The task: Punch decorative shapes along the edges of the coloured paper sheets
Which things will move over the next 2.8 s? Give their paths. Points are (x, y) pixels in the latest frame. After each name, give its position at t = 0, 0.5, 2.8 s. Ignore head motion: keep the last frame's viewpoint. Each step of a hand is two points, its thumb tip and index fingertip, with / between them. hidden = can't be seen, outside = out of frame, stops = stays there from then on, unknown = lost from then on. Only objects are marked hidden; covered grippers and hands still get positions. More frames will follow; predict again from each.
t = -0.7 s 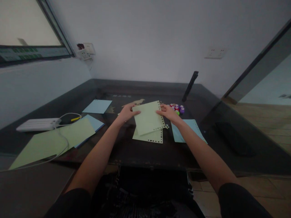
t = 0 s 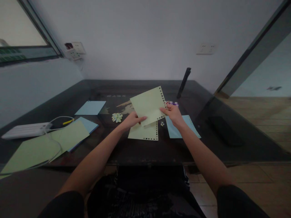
light green paper sheet with punched edge: (149, 105) (147, 106) (135, 99)
left hand: (146, 118)/(146, 119) (147, 119)/(147, 118) (142, 110)/(143, 108)
right hand: (159, 108)/(158, 107) (158, 109)/(158, 107) (151, 116)/(152, 113)

